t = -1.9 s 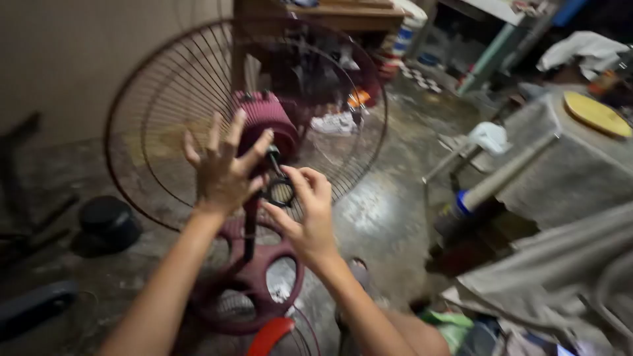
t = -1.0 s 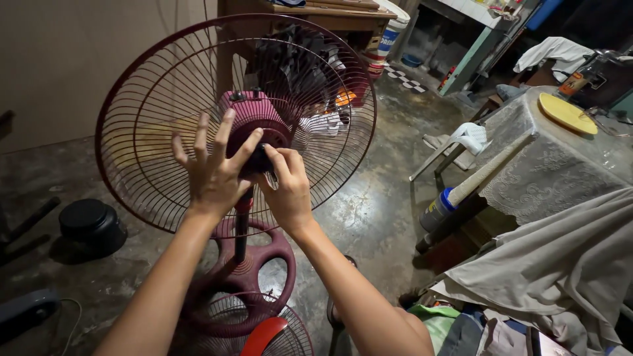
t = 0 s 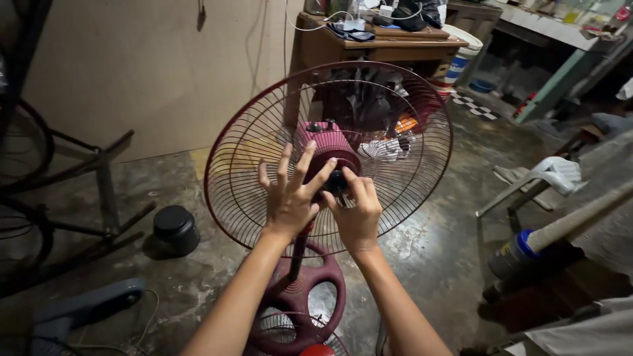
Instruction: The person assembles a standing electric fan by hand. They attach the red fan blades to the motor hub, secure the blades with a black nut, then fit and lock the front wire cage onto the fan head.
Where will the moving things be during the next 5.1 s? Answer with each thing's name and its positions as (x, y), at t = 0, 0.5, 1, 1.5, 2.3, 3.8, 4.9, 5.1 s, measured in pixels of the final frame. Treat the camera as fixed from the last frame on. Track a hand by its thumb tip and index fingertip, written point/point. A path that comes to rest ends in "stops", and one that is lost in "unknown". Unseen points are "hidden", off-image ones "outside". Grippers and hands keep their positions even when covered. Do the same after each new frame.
left hand: (322, 199)/(334, 163) (318, 189)/(335, 163) (324, 186)/(335, 163) (322, 192)/(336, 163) (325, 187)/(337, 162) (322, 186)/(334, 160) (328, 196)/(317, 151) (321, 196)/(319, 151)
right hand: (327, 194)/(345, 169) (325, 189)/(348, 179) (324, 199)/(337, 178) (323, 195)/(350, 170) (324, 185)/(350, 178) stops

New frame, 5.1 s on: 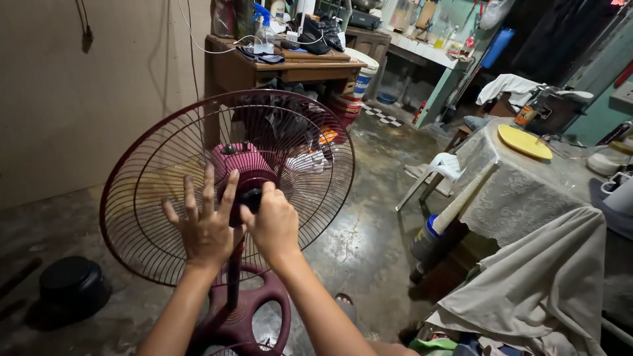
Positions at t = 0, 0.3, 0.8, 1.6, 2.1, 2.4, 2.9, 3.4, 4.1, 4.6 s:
black plastic ring nut: (252, 201) (260, 200) (254, 206) (242, 204) (238, 204) (243, 207) (246, 203) stops
left hand: (245, 219)/(235, 175) (251, 227)/(238, 178) (253, 228)/(235, 178) (249, 217)/(236, 178) (242, 210)/(240, 177) (259, 219)/(238, 177) (258, 221)/(241, 177) (258, 219)/(247, 178) (258, 224)/(245, 179) (253, 225)/(243, 178)
right hand: (241, 206)/(264, 193) (251, 197)/(270, 203) (271, 206)/(274, 193) (244, 215)/(266, 197) (241, 213)/(262, 189) (257, 196)/(280, 199) (244, 205)/(270, 201) (243, 196)/(274, 196) (272, 187)/(270, 206) (270, 186)/(267, 208)

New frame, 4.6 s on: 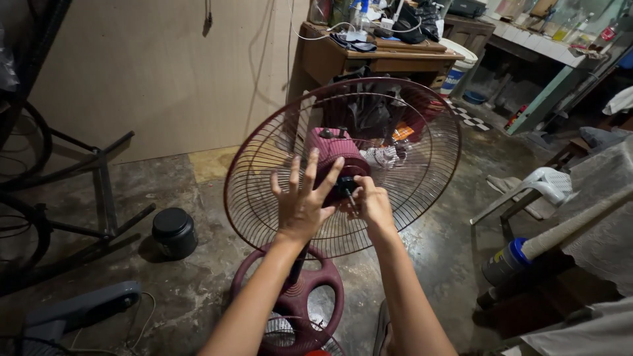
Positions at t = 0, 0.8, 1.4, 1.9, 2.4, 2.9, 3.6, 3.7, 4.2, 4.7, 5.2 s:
red three-blade fan propeller: (316, 353) (316, 353) outside outside outside (439, 344) (417, 246) (419, 244) (440, 257) (472, 296) (451, 282)
left hand: (337, 210)/(341, 164) (316, 227)/(324, 194) (265, 311)/(267, 283) (268, 318)/(273, 290) (296, 258)/(305, 251) (306, 291)/(320, 290) (326, 236)/(331, 237) (331, 221)/(335, 223) (332, 216)/(335, 224) (326, 229)/(328, 242) (320, 244)/(332, 249)
right hand: (359, 176)/(352, 196) (347, 258)/(343, 263) outside outside (342, 326)/(380, 292) (345, 270)/(382, 241) (377, 276)/(412, 240) (377, 278)/(409, 238) (398, 294)/(419, 245) (485, 330)/(464, 284) (433, 277)/(398, 247)

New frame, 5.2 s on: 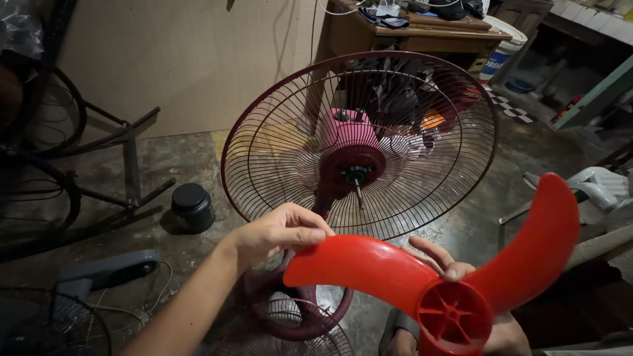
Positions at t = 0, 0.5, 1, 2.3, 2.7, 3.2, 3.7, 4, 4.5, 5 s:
red three-blade fan propeller: (454, 314) (464, 275) (373, 228) (366, 203) (369, 202) (365, 198) (368, 197) stops
black blade cap nut: hidden hidden hidden hidden hidden hidden hidden outside outside (328, 322)
left hand: (319, 237)/(333, 242) (351, 246)/(361, 248) (287, 185)/(285, 184) (242, 197)/(265, 166) (240, 211)/(271, 167) (247, 199)/(265, 166) (252, 171)/(269, 160) (231, 170)/(261, 155) (271, 198)/(287, 181) unknown
right hand: (447, 280)/(410, 244) (460, 273)/(449, 240) (359, 243)/(398, 220) (341, 208)/(382, 190) (343, 202)/(379, 191) (337, 201)/(376, 189) (370, 212)/(394, 206) (390, 284)/(382, 295) (330, 355)/outside (326, 311)/(324, 307)

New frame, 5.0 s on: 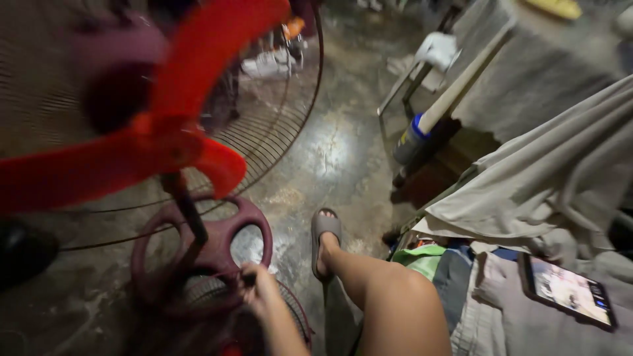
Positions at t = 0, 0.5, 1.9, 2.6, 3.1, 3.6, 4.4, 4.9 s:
red three-blade fan propeller: (170, 143) (170, 143) (173, 136) (176, 135) (171, 133) (171, 136) (172, 132) (170, 128)
black blade cap nut: (247, 280) (173, 231) (150, 171) (89, 178) (122, 165) (99, 176) (80, 184) (88, 170)
right hand: (247, 268)/(244, 265) (263, 151)/(215, 135) (218, 175)/(227, 147) (188, 174)/(199, 149) (193, 159)/(208, 163) (185, 174)/(203, 148) (197, 180)/(189, 154) (197, 171)/(195, 142)

